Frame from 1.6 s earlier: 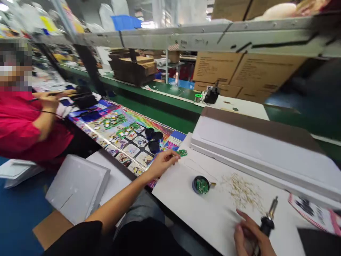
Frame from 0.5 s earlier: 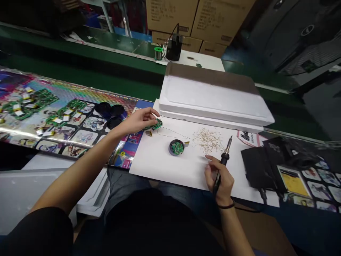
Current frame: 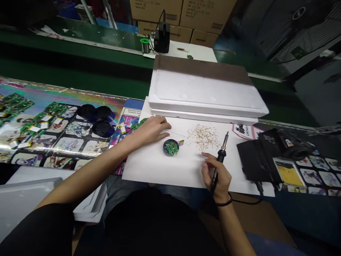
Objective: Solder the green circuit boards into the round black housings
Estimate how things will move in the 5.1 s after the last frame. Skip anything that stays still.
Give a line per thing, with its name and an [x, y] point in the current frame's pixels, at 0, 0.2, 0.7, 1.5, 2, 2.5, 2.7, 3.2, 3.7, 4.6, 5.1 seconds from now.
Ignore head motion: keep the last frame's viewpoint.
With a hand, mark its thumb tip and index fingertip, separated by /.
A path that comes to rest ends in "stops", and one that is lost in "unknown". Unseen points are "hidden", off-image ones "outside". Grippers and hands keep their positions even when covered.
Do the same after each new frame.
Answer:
soldering iron: [221, 155] [221, 155] [221, 154] [221, 155] [221, 153] [220, 152] [220, 154] [221, 153] [222, 154] [206, 151] [202, 148]
round black housing with circuit board: [171, 148] [171, 148] [170, 147] [132, 111] [121, 79] [113, 80] stops
round black housing: [102, 129] [102, 129] [102, 129] [102, 129] [102, 129] [102, 131] [101, 131] [169, 153] stops
green circuit board with battery: [143, 122] [143, 122] [143, 122] [143, 122] [143, 122] [143, 122] [143, 122] [143, 122] [140, 120] [177, 154] [182, 156]
left hand: [168, 132]/[169, 128] [170, 129]/[170, 128] [169, 152]/[169, 137] [138, 121]/[130, 107] [127, 84]/[121, 77] [108, 137]/[99, 131] [109, 135]/[97, 135] [167, 154]/[165, 141] [146, 120]/[142, 119] [177, 156]/[168, 155] [158, 151]/[160, 148]

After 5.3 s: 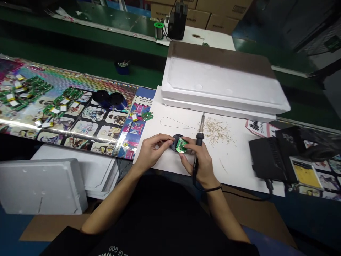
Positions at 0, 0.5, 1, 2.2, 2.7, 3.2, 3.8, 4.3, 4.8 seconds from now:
soldering iron: [199, 139] [193, 138] [197, 132] [196, 132] [199, 134] [208, 138] [210, 152] [202, 153] [200, 152]
green circuit board with battery: [182, 146] [176, 144] [175, 143] [176, 140] [176, 141] [179, 143] stops
left hand: [173, 141]/[175, 140] [173, 141]/[173, 139] [172, 142]/[173, 143] [174, 145]/[174, 146] [177, 149]/[176, 146] [175, 146]/[174, 146] stops
right hand: [182, 154]/[184, 147] [179, 151]/[179, 147] [177, 145]/[180, 142] [178, 148]/[179, 145] [180, 148]/[183, 144] [202, 152]/[199, 147] [217, 151]/[215, 149] [205, 154]/[205, 151] [201, 153]/[203, 150]

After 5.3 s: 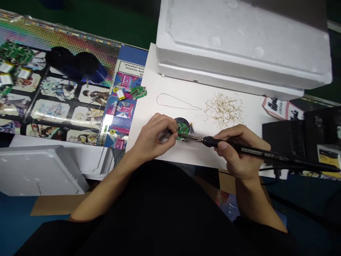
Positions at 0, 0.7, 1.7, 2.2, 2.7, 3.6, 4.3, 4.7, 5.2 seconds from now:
soldering iron: [211, 142] [227, 140] [214, 123] [215, 123] [229, 149] [209, 157] [211, 161] [243, 154] [224, 131]
round black housing: [181, 127] [182, 127] [180, 127] [180, 126] [182, 127] [181, 128] [181, 128] [183, 130] [190, 131]
green circuit board with battery: [183, 130] [184, 130] [184, 130] [184, 128] [186, 130] [185, 129] [185, 130] [187, 131] [195, 133]
right hand: [213, 140]/[215, 137] [235, 140]/[235, 135] [185, 141]/[194, 130] [190, 144]/[196, 132] [232, 161]/[237, 150] [212, 160]/[213, 154] [213, 165]/[214, 159] [246, 156]/[249, 153] [225, 138]/[227, 131]

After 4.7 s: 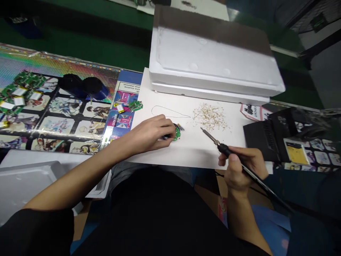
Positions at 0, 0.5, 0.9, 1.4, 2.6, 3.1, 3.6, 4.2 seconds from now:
soldering iron: [225, 150] [210, 134] [209, 133] [211, 132] [221, 132] [220, 131] [224, 133] [235, 130]
round black housing: [174, 132] [187, 133] [204, 140] [224, 160] [114, 24] [105, 20] stops
round black housing: [95, 88] [95, 88] [95, 88] [95, 88] hidden [90, 88] [176, 135] [176, 135]
green circuit board with battery: [177, 133] [191, 134] [208, 142] [229, 160] [120, 24] [107, 13] stops
green circuit board with battery: [135, 105] [135, 105] [135, 105] [135, 105] [135, 105] [135, 105] [135, 105] [146, 105]
left hand: [173, 137]/[172, 140] [173, 138]/[173, 139] [173, 138]/[173, 140] [173, 139]/[173, 139] [131, 54]/[126, 43] [100, 99]/[101, 83] [172, 128]/[173, 115] [149, 100]/[144, 92]
right hand: [227, 151]/[230, 148] [212, 139]/[213, 133] [210, 137]/[210, 133] [212, 139]/[214, 132] [210, 142]/[208, 139] [210, 141]/[209, 138] [212, 142]/[212, 139] [211, 142]/[220, 135]

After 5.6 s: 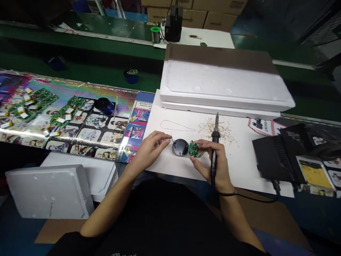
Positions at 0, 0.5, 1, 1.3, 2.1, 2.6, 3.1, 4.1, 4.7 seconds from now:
soldering iron: [215, 137] [193, 140] [202, 133] [203, 135] [200, 136] [214, 140] [216, 154] [202, 159] [212, 156]
green circuit board with battery: [194, 149] [180, 148] [180, 147] stops
left hand: [170, 139]/[171, 138] [176, 144]/[173, 145] [179, 148]/[179, 148] [179, 147]/[178, 147] [181, 147]/[179, 148] [178, 150]/[179, 151] stops
right hand: [191, 158]/[202, 147] [181, 155]/[181, 146] [184, 148]/[190, 143] [183, 148]/[192, 144] [183, 151]/[187, 147] [214, 153]/[210, 145] [222, 154]/[220, 153] [206, 160]/[205, 158] [218, 156]/[217, 153]

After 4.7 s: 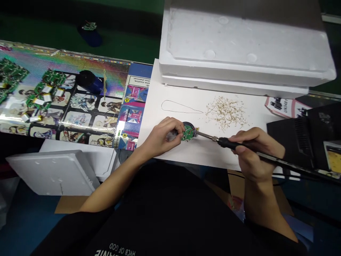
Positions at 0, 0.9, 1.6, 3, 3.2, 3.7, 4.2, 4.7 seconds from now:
soldering iron: [225, 143] [212, 120] [223, 147] [212, 155] [211, 156] [242, 153] [238, 136] [235, 137]
left hand: [181, 135]/[181, 137] [186, 136]/[186, 135] [186, 134]/[186, 135] [186, 133]/[187, 135] [186, 134]/[187, 134] [186, 133]/[187, 135] [186, 139]/[187, 135] [184, 139]/[185, 131]
right hand: [233, 144]/[232, 140] [189, 139]/[195, 126] [231, 155]/[231, 147] [214, 162]/[214, 161] [213, 161]/[213, 161] [249, 158]/[252, 157] [241, 140]/[243, 138] [238, 141]/[240, 138]

